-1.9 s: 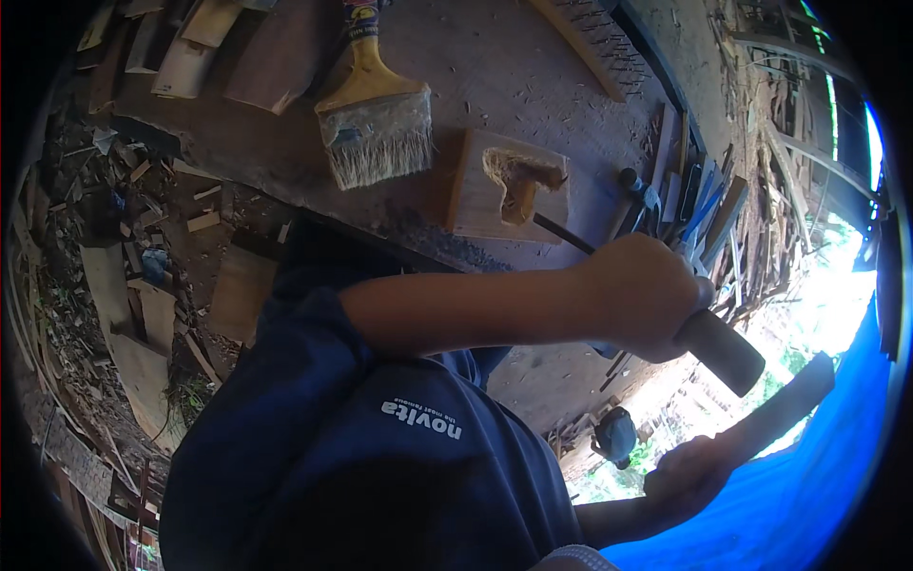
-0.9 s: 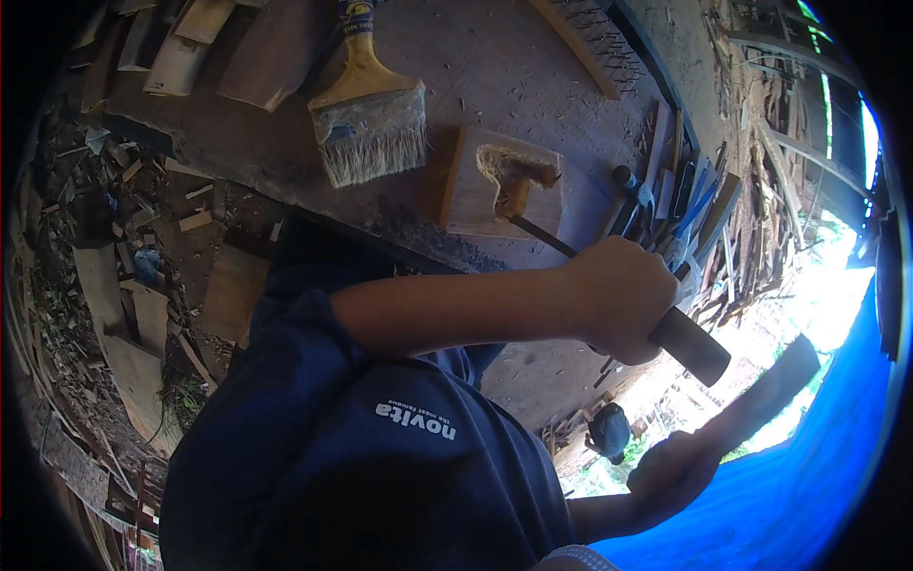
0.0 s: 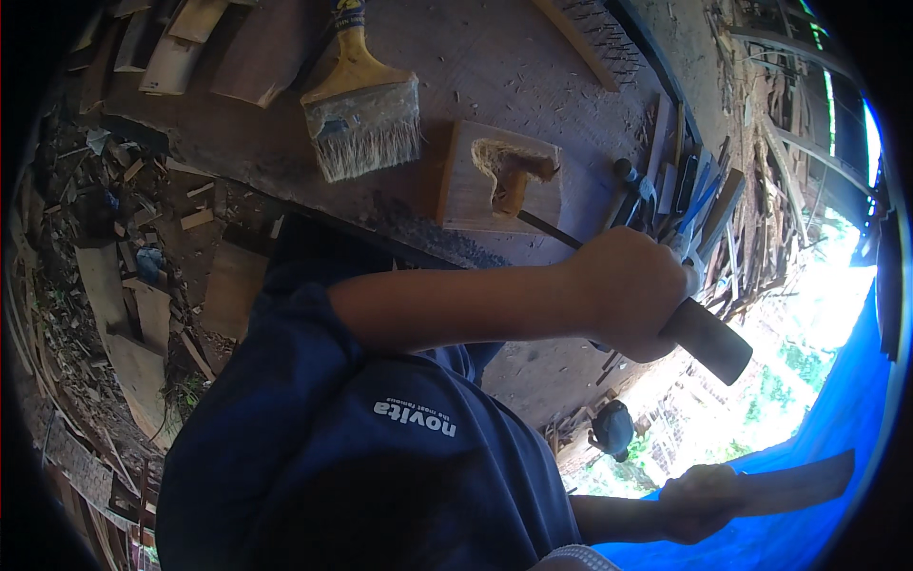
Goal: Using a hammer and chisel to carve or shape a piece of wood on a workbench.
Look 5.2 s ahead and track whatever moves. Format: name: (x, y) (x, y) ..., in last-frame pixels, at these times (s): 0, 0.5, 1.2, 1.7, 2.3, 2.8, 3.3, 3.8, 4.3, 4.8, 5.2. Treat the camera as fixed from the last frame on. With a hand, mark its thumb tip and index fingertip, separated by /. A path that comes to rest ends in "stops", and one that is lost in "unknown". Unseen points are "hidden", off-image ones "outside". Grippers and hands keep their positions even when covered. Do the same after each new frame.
chisel with round dark wooden handle: (649, 300) (655, 299) (643, 301) (582, 316) (478, 176) (456, 173) (383, 350) (453, 207) (436, 140) (447, 182) (451, 168)
flat wooden stick mallet: (770, 490) (771, 496) (745, 499) (688, 443) (569, 376) (540, 367) (529, 355) (521, 346) (530, 338) (533, 341) (537, 341)
carved wooden block: (501, 180) (501, 180) (501, 180) (517, 191) (517, 173) (509, 168) (541, 184) (508, 203) (495, 225) (517, 231) (517, 288)
left hand: (660, 332)/(655, 296) (666, 332)/(665, 295) (649, 335)/(647, 308) (578, 349)/(589, 330) (474, 225)/(516, 96) (483, 237)/(483, 125) (504, 166)/(534, 264) (454, 251)/(519, 126) (474, 201)/(443, 129) (479, 210)/(445, 163) (498, 178)/(474, 162)
right hand: (759, 488)/(764, 474) (754, 497)/(767, 479) (565, 492)/(587, 483) (649, 474)/(629, 449) (555, 399)/(550, 382) (526, 386)/(519, 375) (502, 382)/(497, 374) (495, 372)/(490, 366) (511, 358)/(504, 349) (516, 356)/(509, 346) (523, 353)/(512, 347)

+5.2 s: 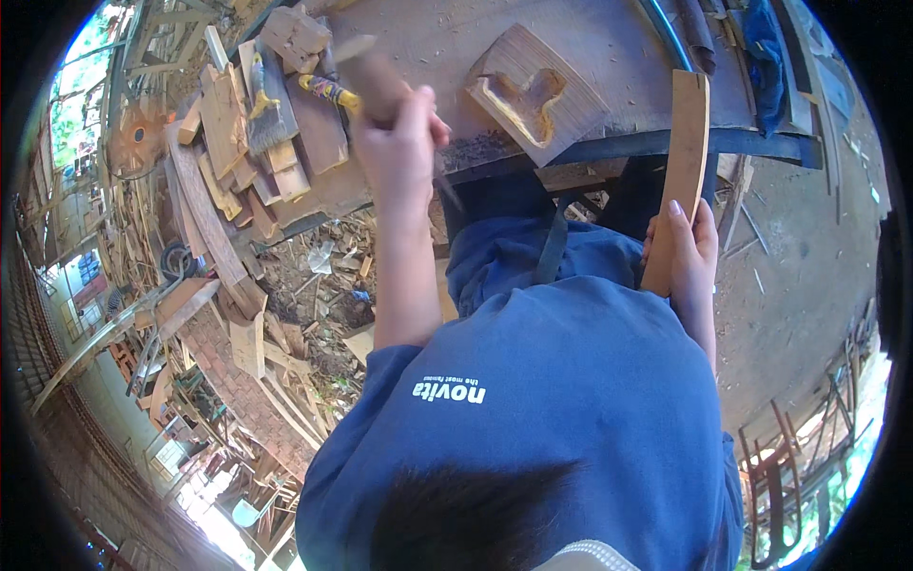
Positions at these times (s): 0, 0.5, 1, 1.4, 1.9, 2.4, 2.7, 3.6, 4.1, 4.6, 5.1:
chisel with round dark wooden handle: (399, 111) (388, 97) (445, 70) (470, 49) (533, 31) (550, 31) (532, 26) hidden hidden outside (587, 29)
flat wooden stick mallet: (683, 178) (666, 191) (666, 185) (667, 182) (667, 181) (710, 131) (832, 126) hidden hidden (872, 186) hidden
left hand: (426, 87)/(418, 94) (399, 74)/(422, 62) (525, 83)/(515, 63) (560, 83)/(539, 63) (579, 93)/(572, 73) (573, 92)/(569, 67) (576, 65)/(567, 51) (602, 48)/(580, 51) (600, 62)/(585, 64) (606, 61)/(588, 61) (623, 92)/(606, 69)
right hand: (672, 200)/(668, 203) (658, 231)/(659, 227) (658, 231)/(663, 220) (658, 229)/(664, 222) (659, 230)/(664, 221) (699, 196)/(701, 171) (824, 172)/(790, 125) (847, 215)/(852, 183) (858, 222)/(834, 140) (863, 223)/(828, 146) unknown

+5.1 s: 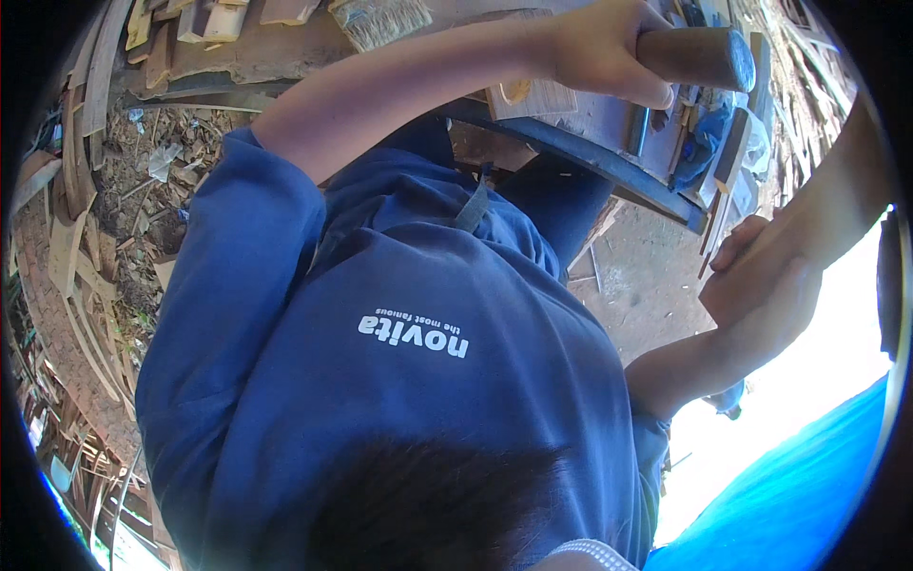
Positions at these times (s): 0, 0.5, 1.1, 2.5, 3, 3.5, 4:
chisel with round dark wooden handle: (663, 54) (641, 28) outside (660, 57) (667, 45) stops
flat wooden stick mallet: (813, 214) (622, 139) (604, 106) (856, 202) (858, 208) (848, 187) hidden
carved wooden block: (532, 97) (532, 97) (536, 72) (501, 2) stops
left hand: (657, 99)/(649, 80) (643, 78)/(639, 66) (617, 41)/(615, 36) (693, 85)/(686, 66) (696, 61)/(694, 59) (696, 58)/(696, 55) (692, 52)/(692, 51)
right hand: (804, 254)/(775, 210) (627, 152)/(593, 133) (615, 106)/(576, 95) (835, 251)/(840, 234) (807, 255)/(820, 244) (823, 208)/(820, 202) (869, 276)/(869, 254)

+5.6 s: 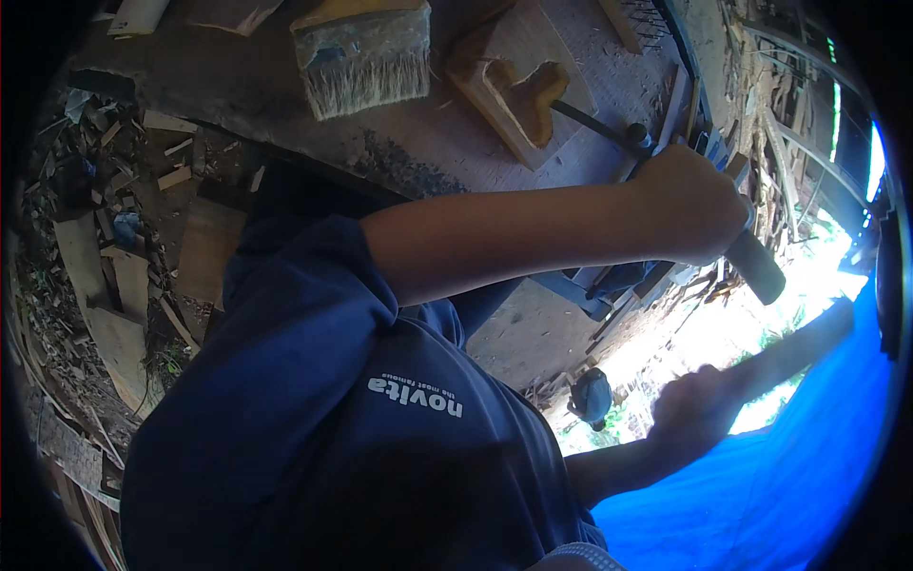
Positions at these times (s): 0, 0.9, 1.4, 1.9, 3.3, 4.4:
chisel with round dark wooden handle: (685, 197) (673, 207) (670, 202) (679, 196) (703, 199) (670, 207)
flat wooden stick mallet: (763, 368) (737, 382) (720, 355) (596, 258) (632, 271) (632, 271)
left hand: (701, 230)/(698, 225) (696, 238)/(700, 218) (697, 239)/(698, 222) (704, 228)/(707, 207) (704, 211)/(693, 194) (688, 233)/(686, 210)
right hand: (729, 392)/(712, 395) (698, 394)/(676, 374) (685, 381)/(659, 376) (563, 244)/(587, 246) (621, 470)/(630, 465) (659, 369)/(679, 366)

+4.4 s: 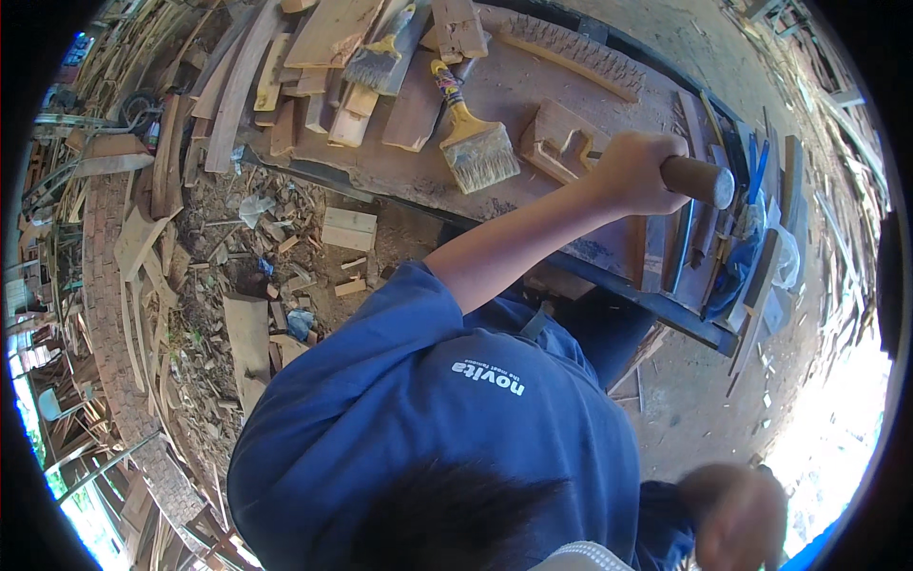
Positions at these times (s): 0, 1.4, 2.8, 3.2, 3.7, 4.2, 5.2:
chisel with round dark wooden handle: (663, 171) (430, 40) (453, 32) stops
chisel with worn light wooden handle: hidden (467, 29) (535, 62) (600, 84) (625, 86) (626, 94) (624, 102)
left hand: (692, 184)/(678, 169) (465, 81)/(455, 65) (558, 18)/(563, 43) (630, 59)/(631, 81) (663, 109)/(650, 117) (662, 116)/(650, 123) (655, 122)/(632, 118)
right hand: (754, 327)/(772, 317) (619, 276)/(632, 261) stops

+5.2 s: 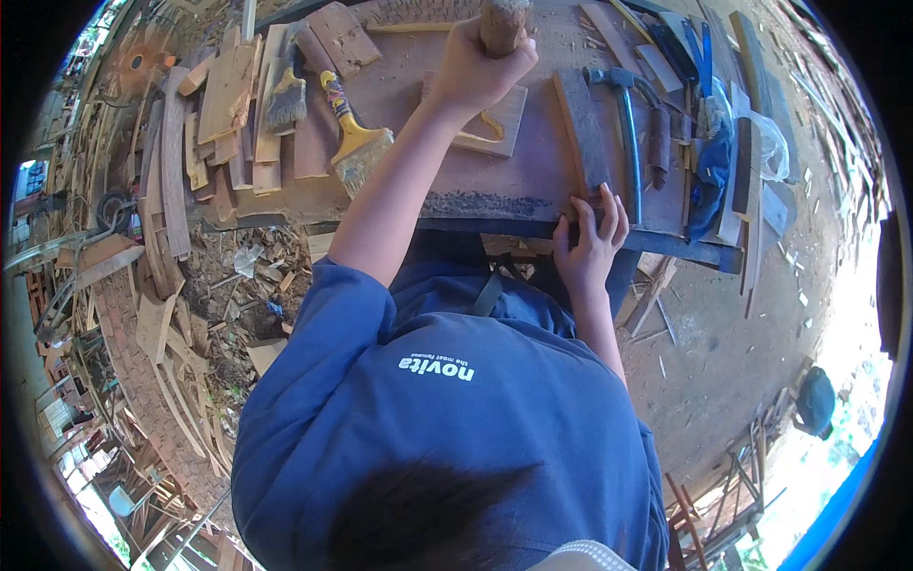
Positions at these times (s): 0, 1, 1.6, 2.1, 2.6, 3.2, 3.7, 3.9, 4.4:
flat wooden stick mallet: (581, 133) (584, 134) (630, 77) (778, 12) (635, 74) hidden (693, 138) (852, 153) (881, 241)
chisel with worn light wooden handle: (498, 40) (510, 38) (512, 34) (545, 26) (557, 31) (571, 36) (606, 75) (604, 91) (595, 80)
left hand: (528, 47)/(496, 55) (537, 44)/(513, 56) (517, 37)/(496, 49) (554, 47)/(535, 55) (546, 45)/(526, 57) (566, 51)/(555, 57) (612, 93)/(606, 74) (618, 107)/(624, 93) (609, 98)/(614, 84)

